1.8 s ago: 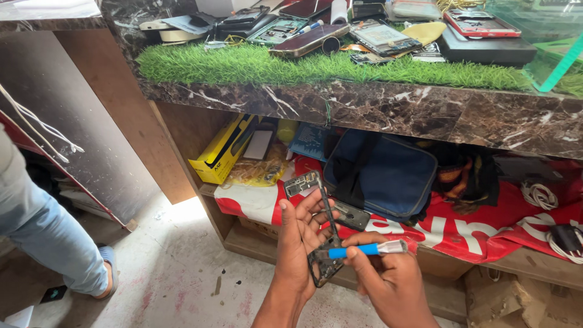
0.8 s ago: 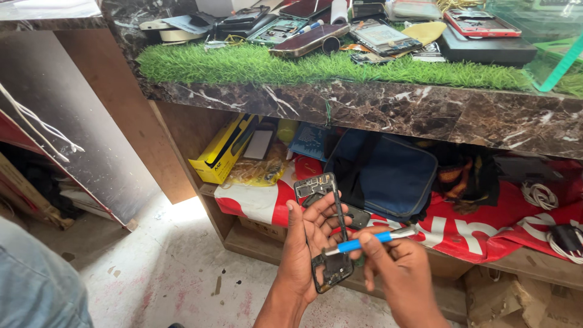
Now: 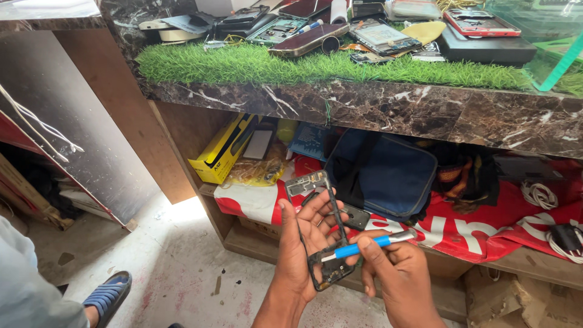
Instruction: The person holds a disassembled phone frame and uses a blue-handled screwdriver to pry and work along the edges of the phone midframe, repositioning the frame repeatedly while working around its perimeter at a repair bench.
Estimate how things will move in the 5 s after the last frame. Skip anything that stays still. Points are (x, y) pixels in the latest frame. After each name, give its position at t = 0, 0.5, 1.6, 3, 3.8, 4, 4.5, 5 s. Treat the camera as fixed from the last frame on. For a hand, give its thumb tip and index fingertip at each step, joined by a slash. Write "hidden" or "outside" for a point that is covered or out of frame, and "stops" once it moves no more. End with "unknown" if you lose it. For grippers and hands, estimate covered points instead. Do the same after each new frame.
black phone midframe: (320, 230) (318, 228) (309, 225) (317, 230) (309, 229) stops
blue-handled brush tool: (364, 246) (372, 249) (375, 243) (366, 245) (364, 245) (376, 239) (364, 245) (368, 237)
left hand: (277, 201)/(333, 193) (277, 198)/(331, 192) (268, 201)/(316, 190) (282, 201)/(323, 196) (273, 205)/(315, 194) stops
right hand: (367, 242)/(353, 246) (366, 246)/(362, 248) (372, 239)/(366, 239) (361, 250)/(356, 242) (360, 248)/(353, 245) (372, 235)/(363, 236) (361, 247)/(359, 250) (372, 237)/(355, 237)

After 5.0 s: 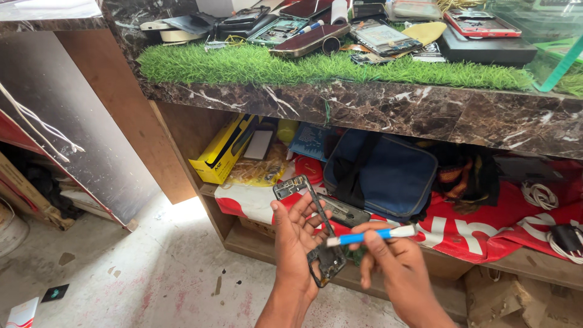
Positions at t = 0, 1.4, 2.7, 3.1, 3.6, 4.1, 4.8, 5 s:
black phone midframe: (310, 230) (320, 233) (336, 243) (351, 255) (347, 251) (347, 249) (342, 249) (339, 248)
blue-handled brush tool: (368, 237) (374, 241) (384, 235) (399, 223) (406, 220) (400, 222) (414, 214) (414, 218)
left hand: (271, 206)/(314, 195) (295, 202)/(323, 200) (317, 208)/(345, 214) (346, 218)/(369, 229) (332, 212)/(364, 227) (331, 213)/(360, 223) (320, 211)/(355, 217) (310, 210)/(355, 215)
right hand: (373, 238)/(355, 238) (365, 240)/(363, 240) (376, 233)/(372, 230) (389, 223)/(387, 219) (397, 221)/(395, 207) (391, 226)/(388, 209) (424, 210)/(403, 210) (426, 209)/(409, 215)

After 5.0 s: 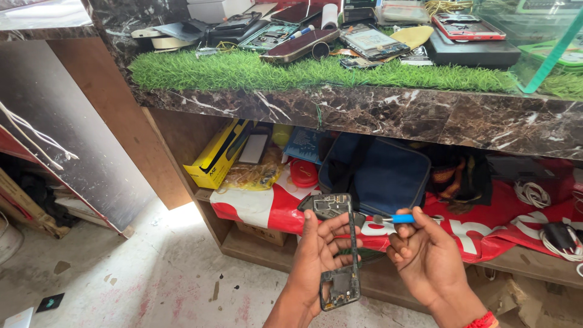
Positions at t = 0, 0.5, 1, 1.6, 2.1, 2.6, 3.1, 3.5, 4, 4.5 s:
black phone midframe: (334, 251) (330, 246) (303, 235) (335, 232) (356, 290) (349, 255) (354, 259) (353, 259) (355, 260) (359, 264)
blue-handled brush tool: (408, 219) (404, 218) (365, 239) (402, 216) (393, 223) (408, 222) (398, 229) (398, 231) (407, 221) (417, 221)
left hand: (304, 213)/(350, 217) (289, 210)/(345, 207) (254, 217)/(302, 195) (291, 212)/(299, 208) (360, 248)/(379, 282) (322, 221)/(367, 230) (335, 226)/(370, 241) (336, 224)/(370, 241) (341, 226)/(373, 243) (346, 228)/(377, 251)
right hand: (420, 210)/(403, 216) (417, 209)/(397, 210) (358, 249)/(351, 236) (387, 231)/(386, 214) (381, 236)/(377, 221) (406, 222)/(397, 212) (391, 228)/(385, 221) (390, 229)/(383, 222) (401, 224)/(397, 214) (412, 216)/(401, 217)

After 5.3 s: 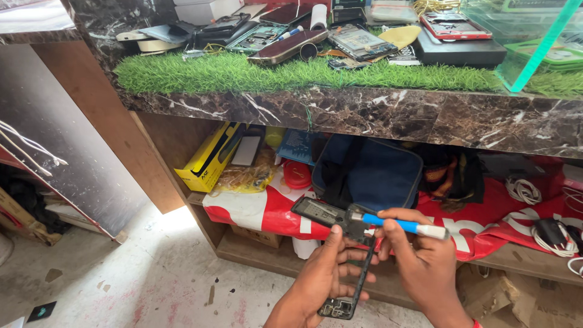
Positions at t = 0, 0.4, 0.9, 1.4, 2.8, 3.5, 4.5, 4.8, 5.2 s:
black phone midframe: (348, 262) (344, 259) (347, 261) (344, 259) (346, 259) (340, 256) (339, 254) stops
blue-handled brush tool: (395, 225) (400, 226) (394, 233) (398, 228) (404, 223) (392, 228) (392, 224) (385, 225) (378, 231)
left hand: (333, 227)/(368, 247) (329, 224)/(362, 243) (333, 226)/(363, 243) (329, 225)/(360, 240) (329, 224)/(361, 240) (323, 221)/(358, 237) (320, 222)/(354, 237) (317, 221)/(351, 236) (315, 220)/(350, 233)
right hand: (391, 227)/(385, 220) (393, 225)/(390, 222) (385, 232)/(380, 222) (388, 224)/(385, 219) (398, 218)/(395, 217) (386, 225)/(381, 225) (383, 224)/(381, 215) (377, 226)/(376, 214) (368, 233)/(367, 216)

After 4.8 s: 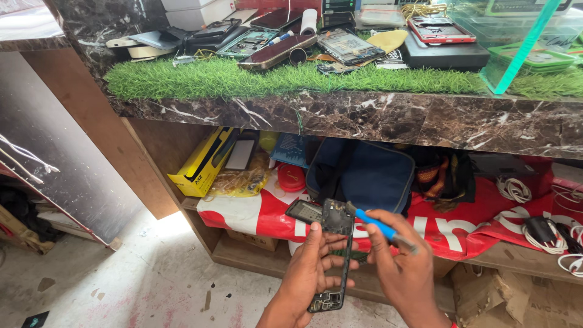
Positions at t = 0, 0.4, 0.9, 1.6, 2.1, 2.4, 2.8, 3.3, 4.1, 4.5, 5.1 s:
blue-handled brush tool: (378, 226) (371, 232) (381, 225) (385, 222) (373, 232) (400, 215) (387, 220) (395, 216) (388, 221) (394, 221) (386, 222)
left hand: (310, 223)/(345, 238) (308, 223)/(344, 235) (307, 221)/(340, 235) (299, 220)/(339, 230) (298, 220)/(338, 229) (301, 220)/(340, 228) (310, 222)/(345, 231) (308, 221)/(341, 229) (313, 226)/(343, 232) (310, 223)/(341, 231) (300, 220)/(336, 227)
right hand: (370, 228)/(369, 216) (361, 235)/(360, 218) (369, 226)/(364, 216) (375, 223)/(368, 212) (366, 233)/(356, 227) (394, 218)/(387, 207) (376, 226)/(375, 210) (391, 214)/(379, 210) (380, 223)/(377, 213) (391, 218)/(380, 213) (385, 218)/(374, 218)

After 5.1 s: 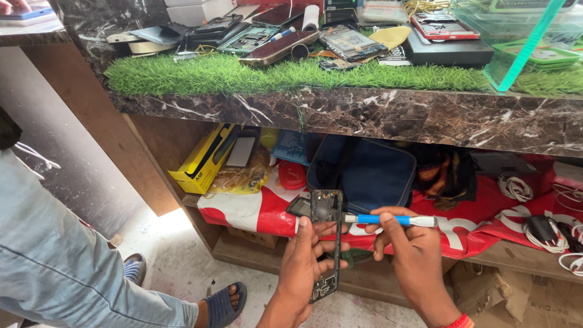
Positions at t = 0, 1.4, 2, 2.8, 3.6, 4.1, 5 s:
blue-handled brush tool: (387, 220) (389, 218) (365, 229) (378, 222) (367, 234) (360, 241) (386, 220)
left hand: (301, 218)/(337, 225) (313, 221)/(339, 229) (307, 220)/(334, 228) (308, 221)/(334, 226) (308, 220)/(339, 229) (300, 218)/(334, 224) (303, 218)/(342, 227)
right hand: (386, 216)/(374, 216) (388, 213)/(374, 214) (363, 229)/(354, 223) (374, 223)/(363, 216) (358, 237)/(351, 225) (351, 243)/(347, 235) (386, 215)/(371, 220)

